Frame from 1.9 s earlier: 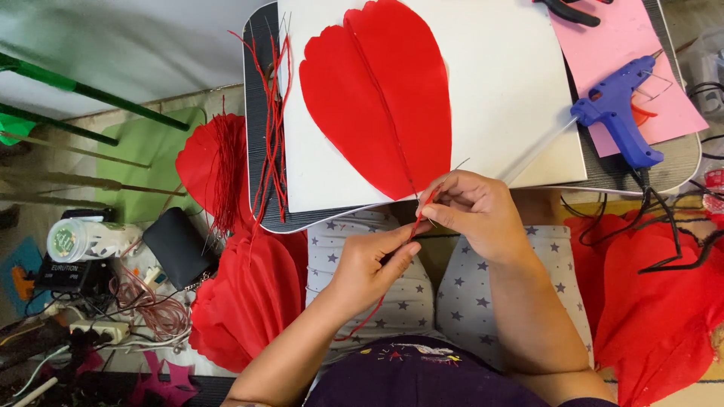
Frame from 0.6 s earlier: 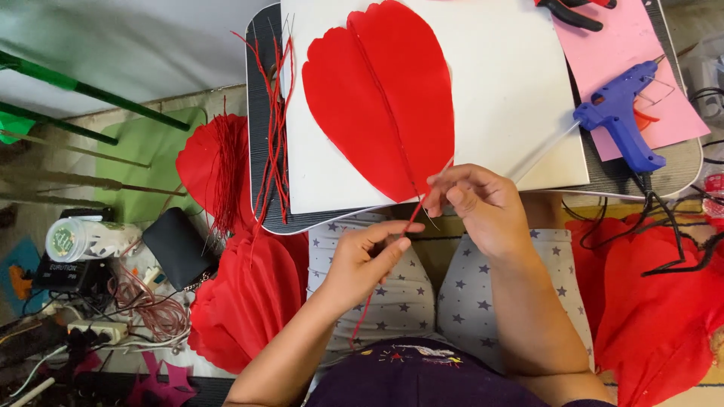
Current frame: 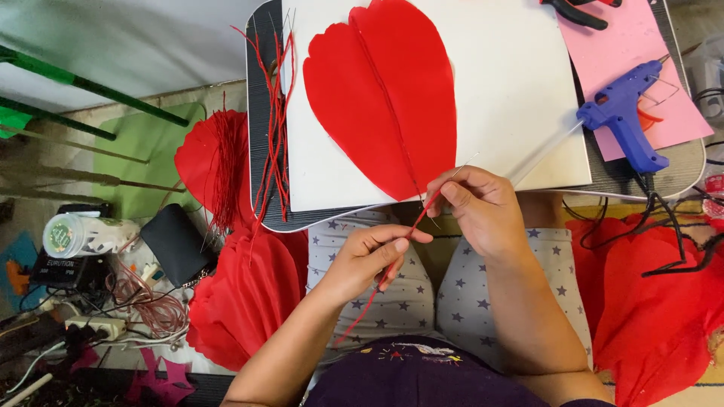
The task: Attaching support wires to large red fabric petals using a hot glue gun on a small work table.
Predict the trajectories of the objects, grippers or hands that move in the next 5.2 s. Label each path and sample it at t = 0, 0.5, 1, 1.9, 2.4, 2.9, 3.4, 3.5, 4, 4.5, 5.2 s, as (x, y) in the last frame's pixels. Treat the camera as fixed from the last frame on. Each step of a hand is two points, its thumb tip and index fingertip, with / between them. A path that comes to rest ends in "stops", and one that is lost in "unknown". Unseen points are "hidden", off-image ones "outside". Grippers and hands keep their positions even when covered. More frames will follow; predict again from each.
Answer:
red-wrapped support wire: (405, 240) (395, 238) (405, 207) (344, 194) (324, 171) (365, 185) (380, 193) (381, 206) (384, 219) (391, 216) (396, 211)
left hand: (401, 239)/(422, 238) (400, 242)/(410, 238) (328, 252)/(328, 233) (359, 206)/(366, 199) (333, 178)/(338, 161) (372, 191)/(377, 176) (384, 196)/(389, 183) (366, 182)/(377, 174) (327, 143)/(345, 138) (325, 131)/(340, 135) (337, 93)/(350, 104)
right hand: (446, 185)/(433, 187) (450, 180)/(428, 190) (485, 185)/(469, 184) (398, 266)/(377, 209) (382, 248)/(380, 259) (391, 220)/(384, 236) (395, 210)/(382, 229) (394, 212)/(384, 230) (394, 215)/(379, 221) (397, 212)/(382, 221) (394, 203)/(381, 208)

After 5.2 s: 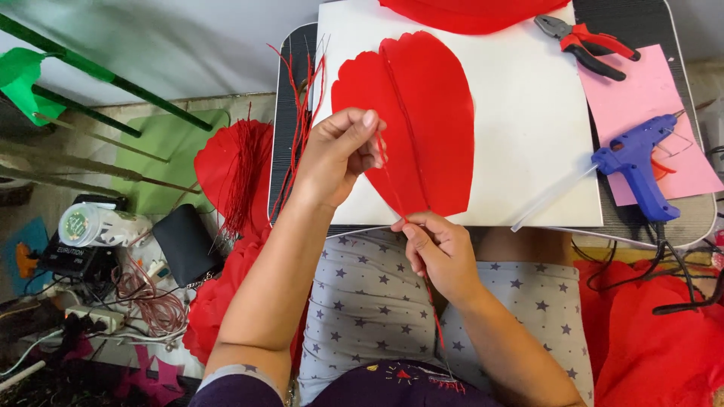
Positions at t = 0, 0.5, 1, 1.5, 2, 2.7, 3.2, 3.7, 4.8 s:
red-wrapped support wire: (411, 234) (425, 207) (426, 217) (459, 258) (461, 253) (420, 212) (409, 190) (407, 190) (354, 177)
left hand: (366, 116)/(376, 128) (381, 117)/(410, 117) (384, 115)/(394, 109) (446, 151)/(447, 162) (447, 158)/(445, 155) (380, 83)/(388, 77) (398, 108)/(402, 101) (394, 103)/(402, 117) (327, 141)/(330, 132)
right hand: (408, 225)/(395, 229) (429, 214)/(415, 214) (424, 226)/(415, 222) (440, 187)/(428, 177) (436, 185)/(432, 173) (424, 209)/(406, 212) (411, 208)/(397, 210) (413, 206)/(397, 207) (392, 245)/(378, 236)

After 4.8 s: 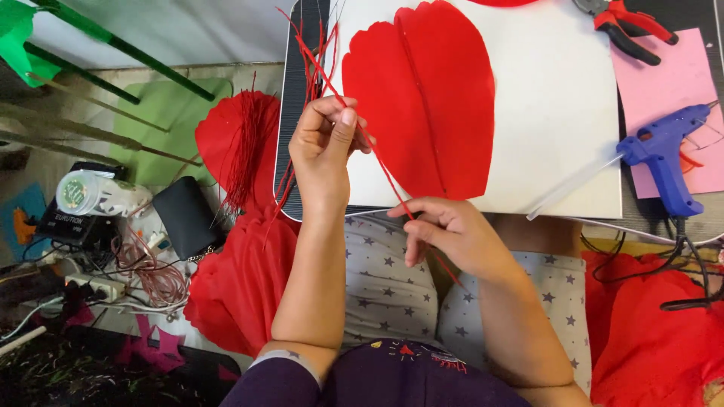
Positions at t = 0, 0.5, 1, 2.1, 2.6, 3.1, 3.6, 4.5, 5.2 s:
red-wrapped support wire: (373, 153) (394, 146) (377, 136) (385, 121) (354, 96) (390, 119) (414, 137) (421, 143) (408, 164)
left hand: (347, 113)/(351, 103) (404, 145)/(409, 159) (384, 131)/(396, 141) (404, 137)/(406, 147) (353, 77)/(363, 67) (388, 97)/(391, 77) (419, 124)/(425, 110) (425, 122)/(431, 109) (409, 128)/(411, 102)
right hand: (409, 225)/(394, 215) (415, 211)/(402, 201) (412, 241)/(410, 234) (421, 218)/(419, 222) (417, 224)/(416, 226) (422, 205)/(412, 208) (435, 190)/(422, 176) (437, 193)/(429, 176) (433, 202)/(414, 191)

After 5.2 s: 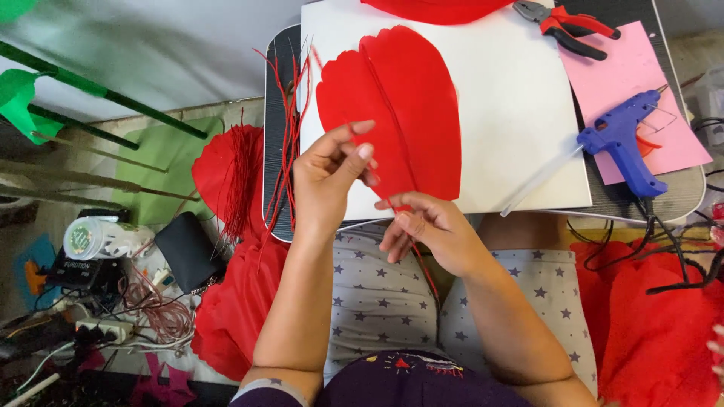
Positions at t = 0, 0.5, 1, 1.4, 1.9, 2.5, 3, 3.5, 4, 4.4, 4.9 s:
red-wrapped support wire: (373, 181) (358, 176) (358, 177) (357, 177) (495, 159) (439, 127) (433, 132) (431, 138) (433, 141) (436, 136) (436, 134)
left hand: (369, 149)/(368, 124) (349, 149)/(346, 125) (349, 151)/(346, 127) (345, 149)/(345, 126) (405, 177)/(382, 132) (403, 145)/(393, 107) (414, 84)/(404, 61) (411, 81)/(406, 60) (412, 84)/(408, 61) (413, 90)/(408, 64) (415, 90)/(407, 61)
right hand: (400, 214)/(384, 205) (406, 211)/(387, 208) (406, 211)/(385, 207) (400, 227)/(386, 218) (497, 227)/(489, 216) (443, 157)/(448, 145) (436, 163)/(443, 150) (464, 181)/(460, 166) (509, 166)/(524, 130) (461, 190)/(461, 181) (456, 208)/(468, 183)

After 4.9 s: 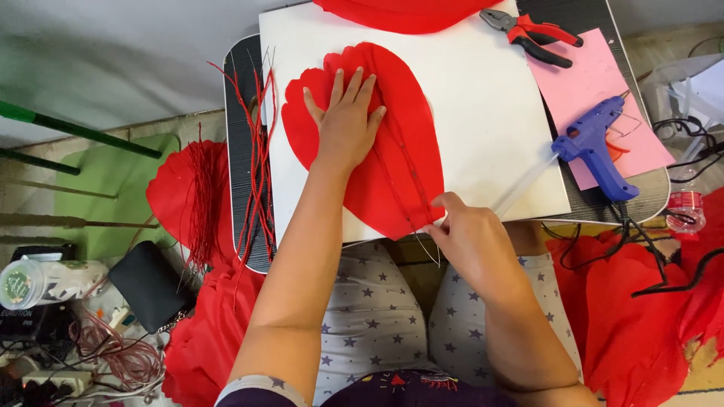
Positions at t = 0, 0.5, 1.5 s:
left hand: (381, 107)/(370, 77) (388, 109)/(376, 77) (399, 114)/(378, 80)

